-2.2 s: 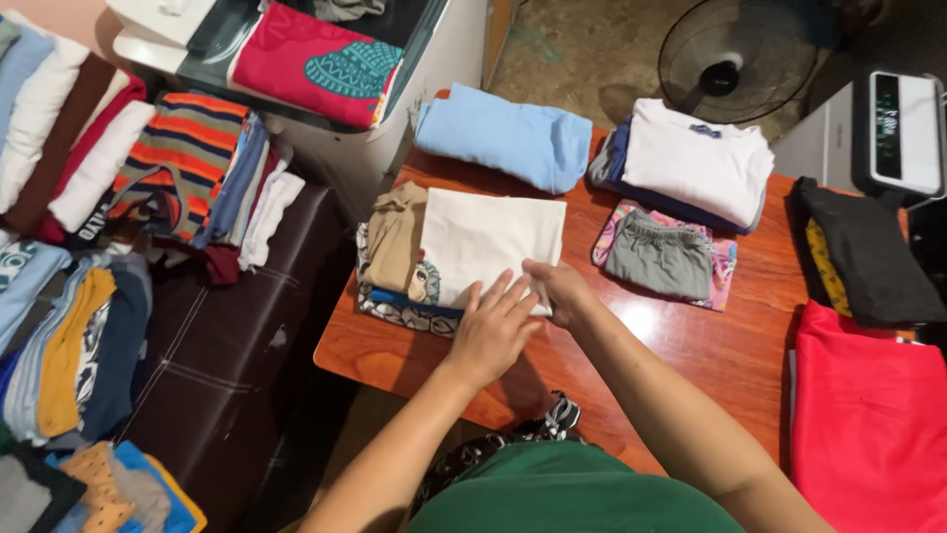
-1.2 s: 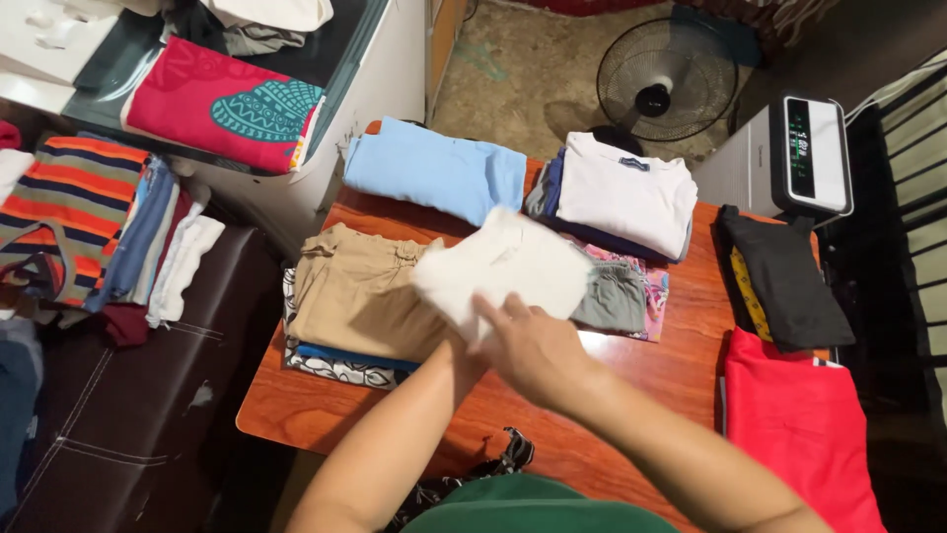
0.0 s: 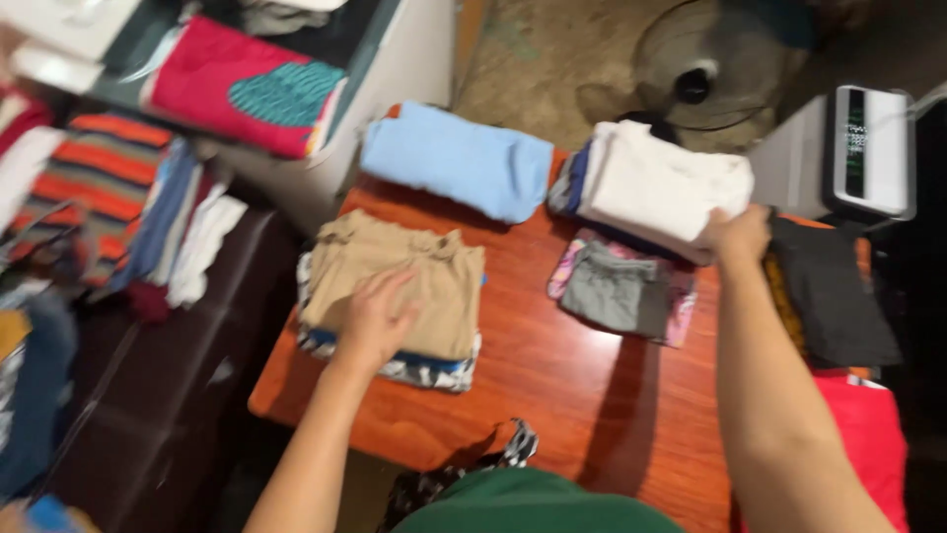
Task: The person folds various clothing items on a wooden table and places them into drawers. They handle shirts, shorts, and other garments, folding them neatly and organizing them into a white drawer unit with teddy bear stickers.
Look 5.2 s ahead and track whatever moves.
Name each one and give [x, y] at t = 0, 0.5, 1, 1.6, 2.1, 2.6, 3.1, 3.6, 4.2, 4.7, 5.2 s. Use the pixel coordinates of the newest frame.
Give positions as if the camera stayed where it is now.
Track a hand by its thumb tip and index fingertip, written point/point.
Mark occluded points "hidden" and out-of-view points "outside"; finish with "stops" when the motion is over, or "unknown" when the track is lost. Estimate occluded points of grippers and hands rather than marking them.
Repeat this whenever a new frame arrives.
folded white shirt: [669, 185] [649, 208] stops
tan drawstring shorts: [397, 284] [381, 274] [502, 194] [463, 42] [463, 148] [453, 160] stops
dark charcoal shorts: hidden [398, 295] [398, 295] [398, 295] [389, 280] [489, 309] [746, 348] [763, 429] [720, 153] [682, 186] [682, 186]
bright blue T-shirt: [414, 360] [414, 360] [414, 360] [414, 360] [414, 360] [414, 360] [414, 360] [414, 360] [414, 360] [414, 360] [487, 262]
left hand: [419, 309]/[415, 273] [410, 318]/[423, 284] [360, 294]/[348, 263] [419, 349]/[428, 285] [422, 323]/[423, 281] [510, 381]/[515, 318] [469, 361]/[461, 304] [525, 390]/[533, 340] [511, 369]/[518, 326] [440, 355]/[453, 317] [384, 249]/[419, 227]
right hand: [712, 212]/[743, 208] [506, 282]/[497, 300] [549, 176]/[546, 172] [540, 48]/[525, 39] [533, 183]/[540, 178] [521, 297]/[513, 290] [765, 342]/[771, 341] [786, 418]/[786, 401] [790, 160]/[786, 154] [686, 217]/[697, 209] [549, 341]/[493, 327]

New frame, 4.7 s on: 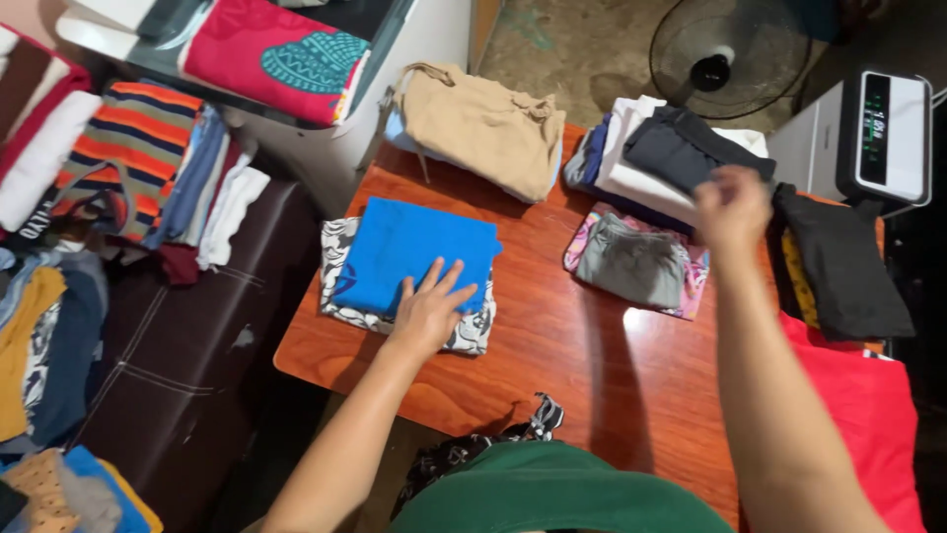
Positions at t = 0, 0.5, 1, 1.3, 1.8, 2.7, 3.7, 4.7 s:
bright blue T-shirt: [414, 258] [512, 215] [708, 367] outside [841, 446] [800, 366] stops
black-and-white floral shorts: [370, 315] [370, 315] [370, 315] [370, 315] [370, 315] [478, 309] [484, 115] [487, 105]
left hand: [460, 317]/[473, 281] [416, 199]/[448, 182] [526, 324]/[537, 317] [568, 359]/[574, 337] [519, 342]/[527, 310] [517, 367]/[520, 332] [452, 162]/[439, 167] [418, 217]/[390, 207]
right hand: [704, 190]/[715, 182] [568, 297]/[514, 287] [790, 371]/[771, 350] outside [866, 511]/outside [543, 312]/[539, 306] [538, 143]/[545, 128] [502, 182]/[490, 141]

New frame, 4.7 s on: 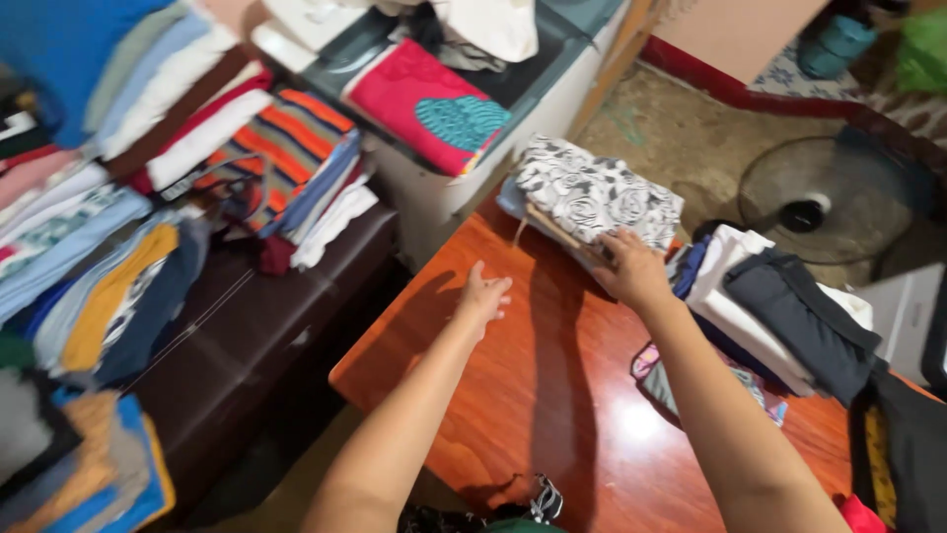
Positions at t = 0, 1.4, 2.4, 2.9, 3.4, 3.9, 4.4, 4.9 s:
stack of folded clothes with orange dotted garment: [81, 459] outside outside outside [400, 345] [417, 342] [402, 318] [402, 318]
light gray shorts: [18, 422] outside outside [72, 422] [435, 259] [455, 254] [464, 219] [624, 231]
folded black garment: [52, 441] outside hidden hidden hidden hidden [446, 237] [446, 237]
left hand: [508, 282]/[480, 263] outside/[89, 520] outside [223, 402]/[260, 364] [415, 302]/[431, 295] [399, 274]/[368, 244] [417, 287]/[413, 246] [443, 271]/[437, 255]
right hand: [600, 276]/[600, 236] outside outside [245, 470]/[169, 457] [473, 368]/[460, 332] [473, 334]/[481, 295] [508, 227]/[509, 221] [685, 220]/[680, 204]

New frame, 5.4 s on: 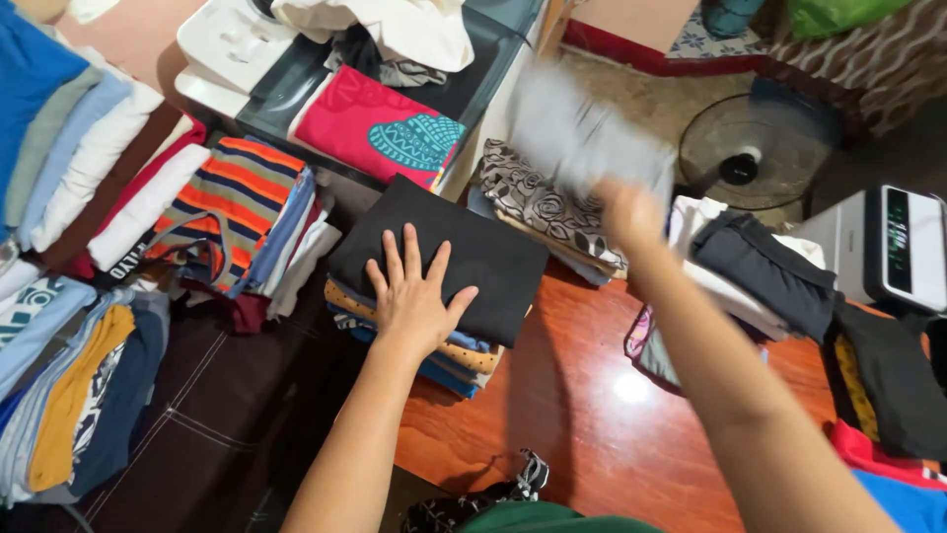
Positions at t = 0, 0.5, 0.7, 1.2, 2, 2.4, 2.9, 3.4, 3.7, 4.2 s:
light gray shorts: [589, 136] [580, 222] stops
folded black garment: [441, 259] [441, 259] [427, 263] [449, 262] [572, 306] [600, 273] [453, 49] [377, 112] stops
left hand: [472, 291]/[443, 242] [444, 283]/[412, 239] [382, 255]/[330, 230] [389, 232]/[373, 228] [488, 302]/[456, 310] [477, 285]/[464, 260] [477, 296]/[461, 255] [470, 291]/[457, 249] [471, 291]/[457, 249] [364, 261]/[344, 239]
right hand: [609, 198]/[594, 183] [478, 280]/[485, 248] [457, 321]/[464, 274] [526, 283]/[522, 268] [683, 330]/[622, 307] [670, 272]/[661, 251] [507, 16]/outside [431, 140]/[449, 129] [431, 136]/[445, 132] [441, 327]/[449, 290]

